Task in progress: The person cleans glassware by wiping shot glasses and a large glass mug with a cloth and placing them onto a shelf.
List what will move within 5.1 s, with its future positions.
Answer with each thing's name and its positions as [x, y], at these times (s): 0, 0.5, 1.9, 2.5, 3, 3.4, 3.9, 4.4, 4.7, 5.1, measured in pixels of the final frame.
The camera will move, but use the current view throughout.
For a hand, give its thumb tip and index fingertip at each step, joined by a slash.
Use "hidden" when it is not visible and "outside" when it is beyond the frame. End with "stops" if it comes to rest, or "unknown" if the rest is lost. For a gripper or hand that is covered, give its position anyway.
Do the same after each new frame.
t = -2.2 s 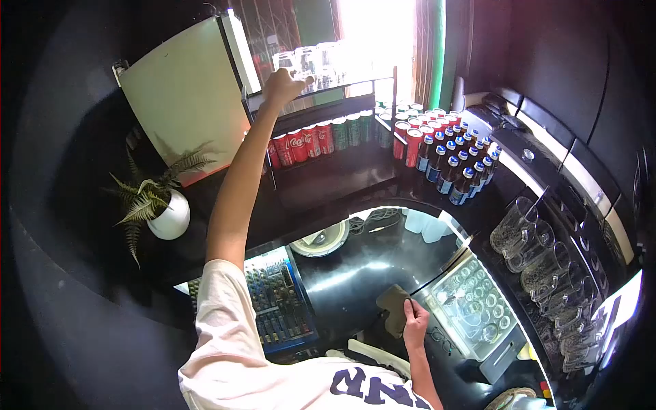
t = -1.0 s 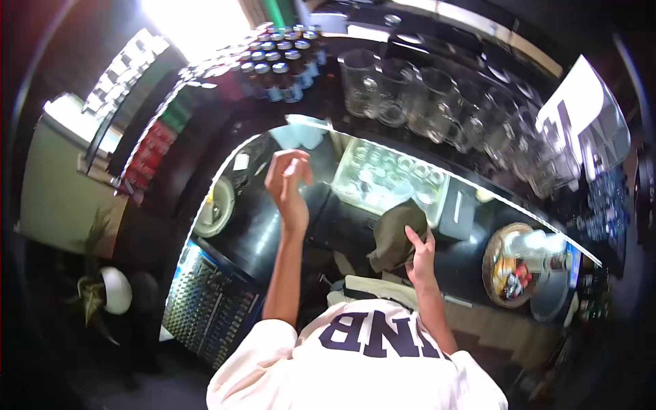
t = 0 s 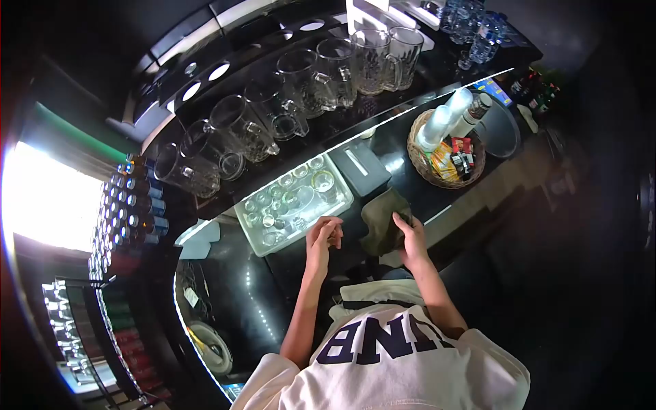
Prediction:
dark olive cloth: [383, 221] [402, 222] [521, 160] [526, 133] [486, 135] [471, 137] [461, 119] [468, 139] [454, 143] [467, 163]
clear shot glass: [464, 61] [464, 61] [466, 60] [499, 105] [469, 123] [456, 125] [445, 139] [435, 132] [440, 132] [456, 139]
left hand: [331, 221]/[340, 223] [360, 218]/[368, 219] [478, 65]/[462, 52] [497, 102]/[493, 100] [471, 123]/[468, 117] [462, 127]/[455, 117] [438, 132]/[438, 128] [424, 123]/[432, 122] [437, 130]/[437, 125] [454, 134]/[446, 126]
right hand: [396, 214]/[390, 210] [418, 211]/[411, 207] [525, 161]/[522, 156] [536, 133]/[529, 127] [497, 151]/[491, 134] [481, 163]/[473, 143] [471, 137]/[464, 131] [486, 135]/[473, 131] [464, 168]/[458, 149] [485, 155]/[474, 152]

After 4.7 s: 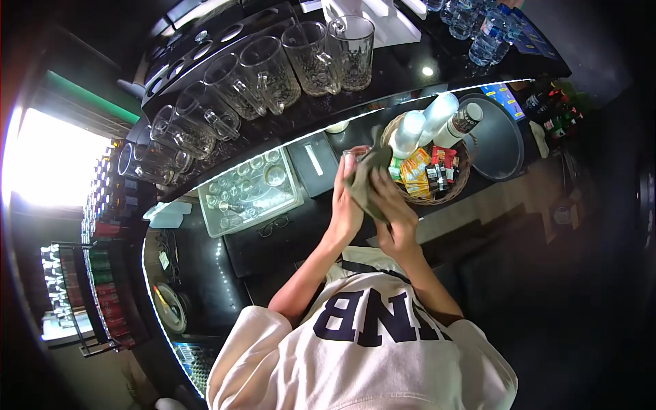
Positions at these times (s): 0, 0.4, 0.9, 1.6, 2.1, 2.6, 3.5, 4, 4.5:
dark olive cloth: [369, 176] [407, 195] [390, 212] [389, 217] [379, 174] [369, 164] [292, 184] [359, 173] [344, 191]
clear shot glass: [357, 159] [371, 172] [384, 165] [376, 173] [356, 184] [320, 190] [300, 189] [289, 188] [327, 162]
left hand: [344, 159]/[361, 147] [362, 167]/[370, 151] [373, 160]/[376, 141] [365, 169]/[379, 161] [352, 180]/[359, 164] [303, 182]/[324, 179] [279, 183]/[303, 175] [264, 179]/[296, 167] [303, 160]/[328, 152]
right hand: [377, 210]/[369, 186] [434, 190]/[422, 181] [397, 233]/[390, 215] [399, 230]/[389, 216] [375, 208]/[371, 189] [378, 176]/[374, 188] [295, 218]/[290, 198] [387, 162]/[375, 155] [354, 208]/[348, 204]

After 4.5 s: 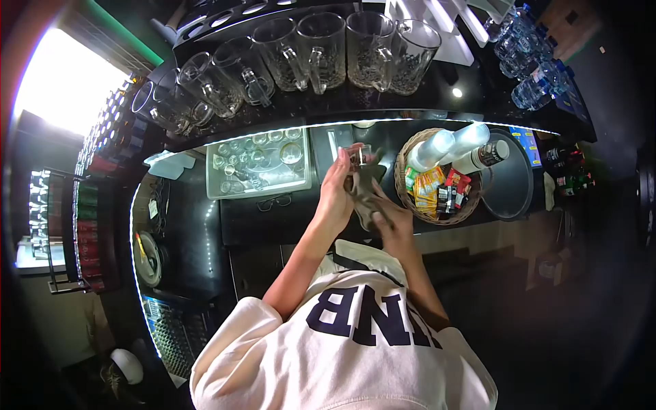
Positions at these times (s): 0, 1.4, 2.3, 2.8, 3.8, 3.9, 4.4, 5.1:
dark olive cloth: [367, 191] [361, 195] [361, 215] [321, 204] [365, 213] [379, 200] [391, 192] [458, 189]
clear shot glass: [360, 158] [345, 176] [320, 200] [307, 185] [321, 191] [327, 188] [379, 170] [452, 171]
left hand: [338, 149]/[362, 147] [322, 158]/[343, 153] [294, 190]/[321, 182] [291, 193]/[313, 178] [297, 184]/[325, 175] [303, 181]/[332, 174] [363, 159]/[385, 160] [444, 157]/[458, 166]
right hand: [374, 210]/[367, 204] [369, 211]/[362, 200] [373, 204]/[365, 201] [328, 230]/[322, 213] [382, 196]/[376, 196] [403, 178]/[389, 180] [393, 215]/[387, 201] [445, 217]/[445, 203]

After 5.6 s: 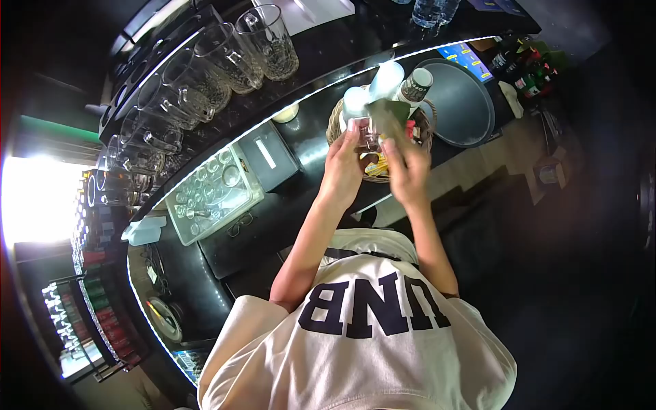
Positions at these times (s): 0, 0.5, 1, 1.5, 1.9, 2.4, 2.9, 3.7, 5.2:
dark olive cloth: [388, 122] [364, 171] [324, 170] [333, 147] [332, 190] [283, 191] [239, 175] [227, 190] [296, 132]
clear shot glass: [364, 134] [317, 147] [310, 156] [296, 161] [284, 165] [271, 170] [246, 193] [230, 205] [275, 157]
left hand: [348, 122]/[372, 122] [297, 137]/[324, 133] [289, 153]/[315, 151] [290, 158]/[316, 150] [268, 159]/[287, 151] [248, 169]/[278, 162] [224, 183]/[250, 170] [209, 198]/[233, 185] [246, 161]/[276, 141]
right hand: [384, 143]/[382, 127] [383, 144]/[373, 141] [325, 194]/[318, 182] [320, 181]/[314, 161] [351, 163]/[339, 161] [285, 214]/[280, 207] [245, 192]/[240, 176] [230, 211]/[225, 195] [303, 138]/[295, 135]

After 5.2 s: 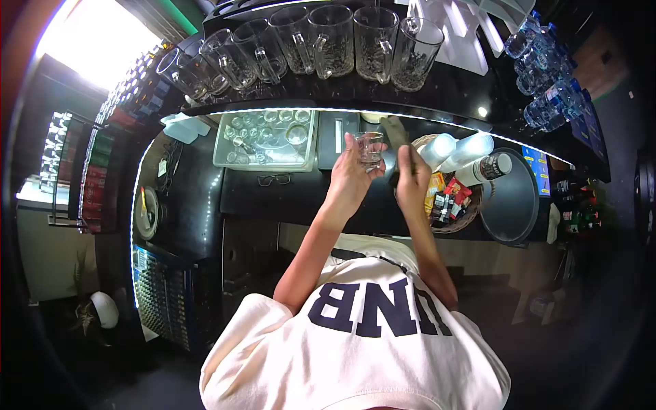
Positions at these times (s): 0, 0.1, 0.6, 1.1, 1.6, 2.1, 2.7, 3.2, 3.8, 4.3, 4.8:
dark olive cloth: [397, 141] [384, 137] [374, 175] [276, 188] [214, 199] [218, 244] [171, 254] [154, 243] [170, 208] [203, 213] [191, 211]
clear shot glass: [369, 150] [364, 151] [325, 164] [256, 194] [204, 219] [169, 245] [159, 251] [163, 241] [170, 227] [180, 216] [177, 211]
left hand: [345, 136]/[376, 137] [342, 138]/[374, 136] [295, 154]/[325, 154] [250, 187]/[273, 173] [186, 222]/[206, 206] [155, 247]/[166, 235] [145, 256]/[160, 238] [139, 257]/[151, 237] [155, 233]/[169, 217] [164, 221]/[178, 207] [161, 219]/[177, 201]
right hand: [400, 151]/[393, 143] [380, 161]/[376, 143] [397, 151]/[381, 153] [288, 212]/[274, 200] [218, 207]/[216, 202] [209, 218]/[209, 222] [182, 262]/[177, 258] [169, 261]/[158, 254] [177, 219]/[174, 209] [197, 196]/[201, 197] [205, 227]/[192, 220]

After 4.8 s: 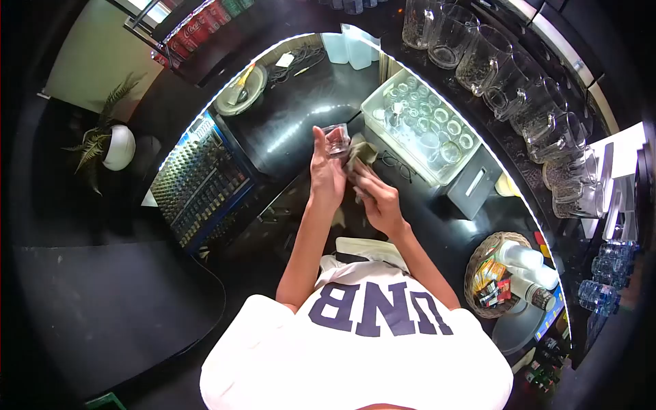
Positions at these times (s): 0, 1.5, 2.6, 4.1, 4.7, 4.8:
dark olive cloth: [360, 157] [369, 112] [256, 104] [302, 147] stops
clear shot glass: [336, 139] [348, 114] [242, 100] [127, 0] outside outside
left hand: [310, 132]/[341, 129] [346, 123]/[361, 111] [223, 100]/[251, 90] outside outside outside
right hand: [362, 186]/[355, 167] [362, 145]/[357, 124] [253, 118]/[252, 107] [306, 136]/[308, 137] stops

